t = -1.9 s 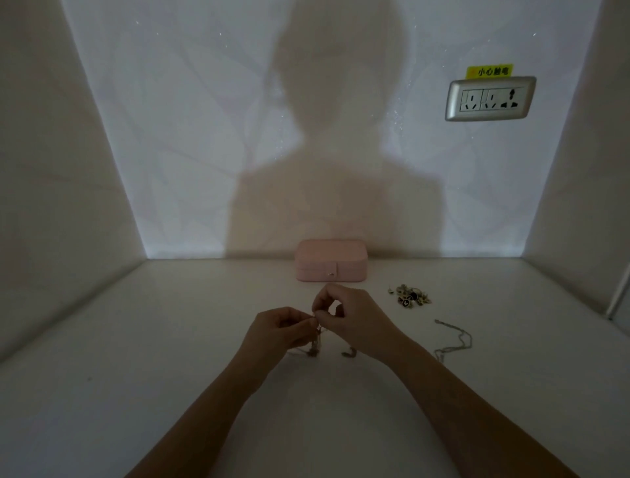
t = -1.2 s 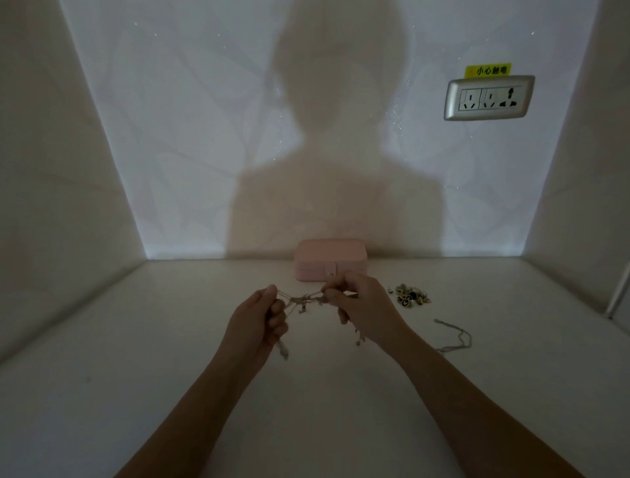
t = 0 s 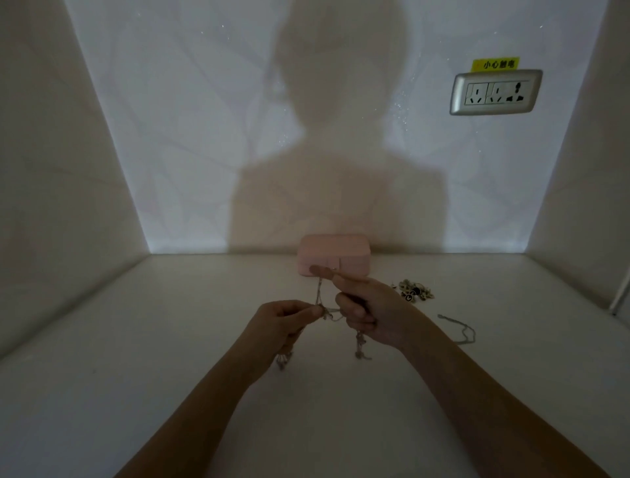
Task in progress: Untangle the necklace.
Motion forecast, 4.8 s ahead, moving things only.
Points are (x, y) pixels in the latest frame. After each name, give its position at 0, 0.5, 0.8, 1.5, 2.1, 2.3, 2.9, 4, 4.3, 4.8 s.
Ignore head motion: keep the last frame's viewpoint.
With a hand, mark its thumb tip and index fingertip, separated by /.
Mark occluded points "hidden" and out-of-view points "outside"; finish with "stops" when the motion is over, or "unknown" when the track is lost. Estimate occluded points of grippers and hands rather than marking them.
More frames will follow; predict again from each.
tangled necklace chains: (325, 311) (313, 308) (312, 337) (327, 295) (304, 318) (294, 317) (302, 308) (319, 347) (314, 294) (317, 303)
left hand: (321, 310)/(325, 315) (297, 297)/(304, 304) (306, 304)/(314, 305) (312, 301)/(317, 309) (283, 286)/(283, 294) (266, 283)/(274, 286) (272, 297)/(281, 287) (313, 306)/(317, 314) (302, 297)/(300, 306) (306, 302)/(311, 306)
right hand: (334, 280)/(311, 273) (336, 279)/(337, 287) (316, 310)/(310, 304) (350, 274)/(342, 283) (318, 312)/(327, 329) (328, 324)/(323, 324) (341, 289)/(336, 296) (324, 289)/(317, 296) (327, 286)/(321, 293) (338, 275)/(330, 283)

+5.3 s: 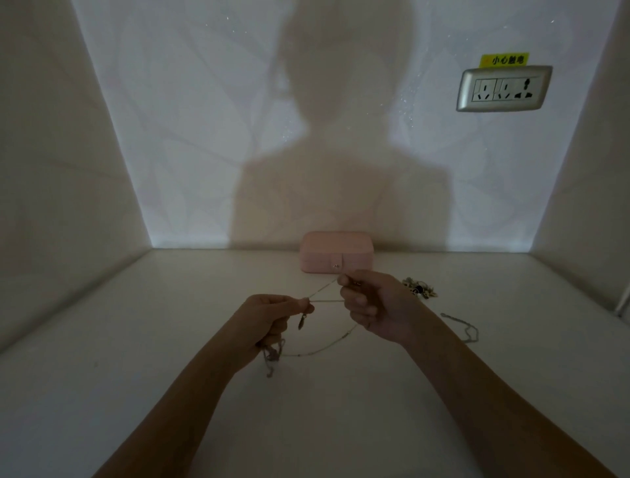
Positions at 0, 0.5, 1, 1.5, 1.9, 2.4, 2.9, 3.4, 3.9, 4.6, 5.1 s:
tangled necklace chains: (305, 315) (328, 298) (308, 291) (312, 321) (285, 340) (290, 325) (289, 333) (283, 321) (309, 322) (285, 331) (291, 318)
left hand: (304, 305)/(312, 314) (303, 296)/(322, 297) (290, 292)/(306, 282) (312, 306)/(321, 309) (301, 309)/(295, 319) (250, 320)/(269, 318) (288, 321)/(284, 344) (234, 304)/(232, 320) (293, 323)/(295, 316) (289, 302)/(292, 313) (290, 287)/(295, 308)
right hand: (345, 275)/(344, 285) (335, 279)/(308, 276) (340, 276)/(346, 287) (344, 274)/(317, 270) (363, 260)/(339, 253) (383, 257)/(357, 244) (402, 250)/(382, 243) (393, 268)/(386, 271) (365, 295)/(367, 289) (293, 322)/(291, 319) (299, 310)/(299, 305)

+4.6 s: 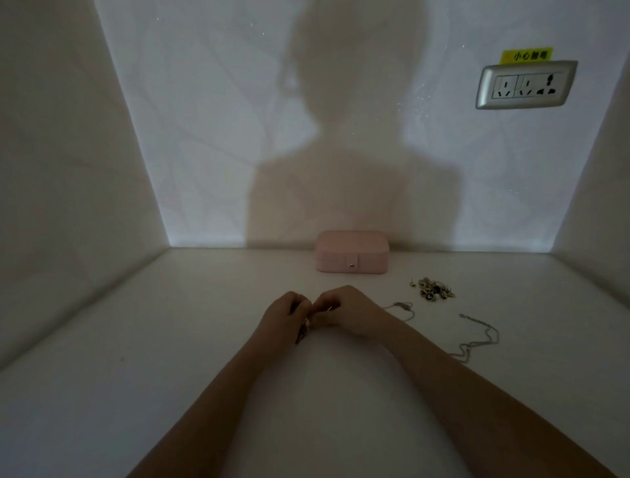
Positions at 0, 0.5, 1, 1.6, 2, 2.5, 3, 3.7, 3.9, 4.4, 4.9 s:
tangled necklace chains: (303, 330) (310, 317) (315, 310) (323, 299) (322, 310) (319, 302) (327, 314) (322, 313) (320, 302) (312, 308) (312, 294)
left hand: (307, 301)/(310, 312) (308, 286)/(313, 308) (296, 278)/(295, 299) (318, 305)/(319, 309) (307, 295)/(321, 296) (300, 297)/(308, 305) (319, 298)/(322, 295) (316, 292)/(317, 306) (310, 287)/(316, 301) (296, 275)/(297, 289) (285, 271)/(282, 287)
right hand: (311, 321)/(308, 318) (317, 309)/(317, 304) (318, 306)/(317, 301) (334, 286)/(330, 285) (328, 297)/(325, 296) (327, 302)/(330, 298) (329, 289)/(322, 291) (321, 304)/(324, 297) (328, 300)/(328, 298) (313, 298)/(314, 297) (330, 278)/(327, 280)

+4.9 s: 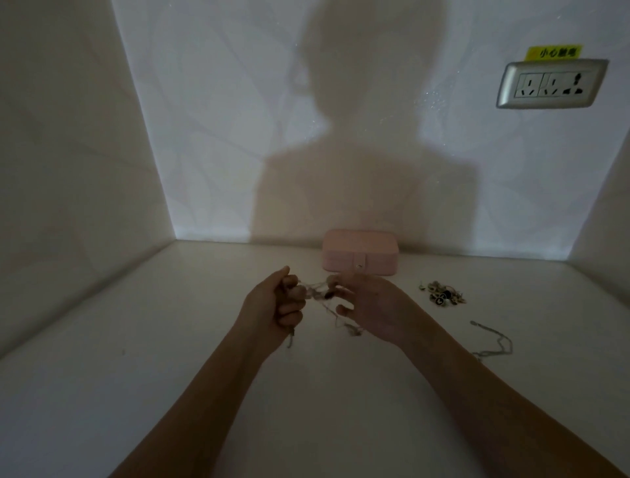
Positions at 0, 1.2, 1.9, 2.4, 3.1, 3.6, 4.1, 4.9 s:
tangled necklace chains: (318, 294) (333, 314) (331, 306) (330, 320) (325, 306) (342, 319) (339, 317) (344, 311)
left hand: (291, 269)/(288, 285) (326, 285)/(336, 298) (316, 296)/(320, 301) (320, 287)/(325, 293) (314, 280)/(311, 303) (321, 313)/(305, 302) (321, 300)/(295, 293) (327, 306)/(327, 303)
right hand: (337, 279)/(335, 281) (358, 272)/(324, 260) (349, 272)/(358, 278) (326, 309)/(322, 306) (341, 288)/(351, 292) (350, 274)/(354, 295) (337, 314)/(329, 309) (339, 286)/(336, 290)

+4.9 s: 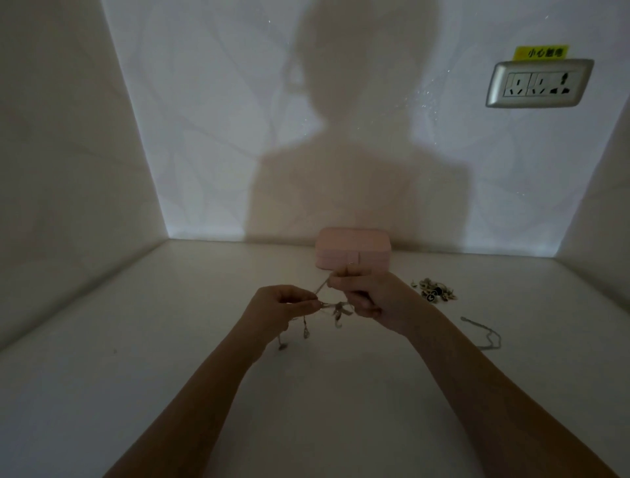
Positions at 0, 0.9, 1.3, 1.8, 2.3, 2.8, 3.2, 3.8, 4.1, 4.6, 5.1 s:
tangled necklace chains: (336, 309) (347, 317) (329, 328) (329, 320) (336, 310) (340, 309) (326, 326) (324, 347) (337, 323) (335, 328) (337, 355)
left hand: (319, 303)/(319, 301) (312, 289)/(340, 303) (302, 278)/(321, 299) (306, 286)/(319, 312) (326, 313)/(329, 318) (318, 290)/(323, 298) (293, 276)/(302, 282) (313, 285)/(329, 300) (297, 269)/(305, 292) (300, 323)/(290, 343) (328, 411)/(328, 380)
right hand: (331, 283)/(328, 287) (348, 273)/(340, 279) (319, 320)/(319, 316) (328, 289)/(328, 300) (340, 275)/(331, 285) (348, 297)/(345, 309) (346, 323)/(344, 328) (311, 322)/(307, 319) (347, 292)/(334, 295) (353, 264)/(351, 272) (375, 374)/(392, 387)

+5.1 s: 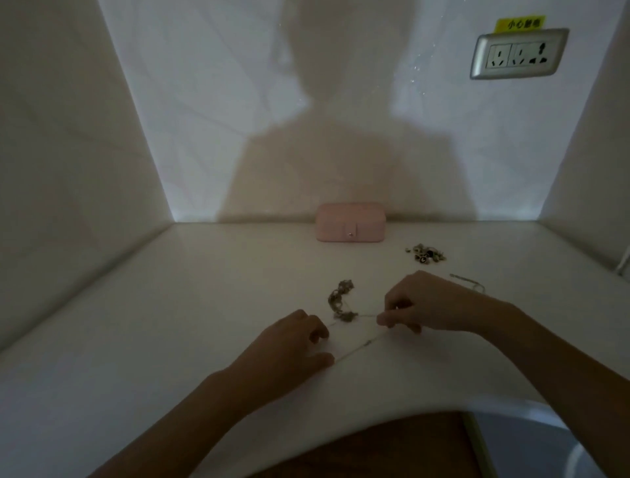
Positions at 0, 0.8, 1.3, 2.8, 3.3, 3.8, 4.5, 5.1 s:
tangled necklace chains: (342, 306) (350, 320) (352, 323) (353, 318) (344, 319) (338, 312) (326, 280) (327, 286)
left hand: (337, 349)/(334, 327) (360, 319)/(358, 313) (352, 317)/(353, 316) (348, 305)/(339, 311) (331, 280)/(309, 299) (306, 266)/(306, 281) (294, 256)/(304, 240) (306, 291)/(296, 245)
right hand: (375, 319)/(390, 329) (354, 307)/(357, 310) (358, 317)/(354, 309) (353, 307)/(353, 317) (372, 281)/(374, 292) (376, 275)/(373, 284) (354, 277)/(345, 283) (386, 270)/(383, 284)

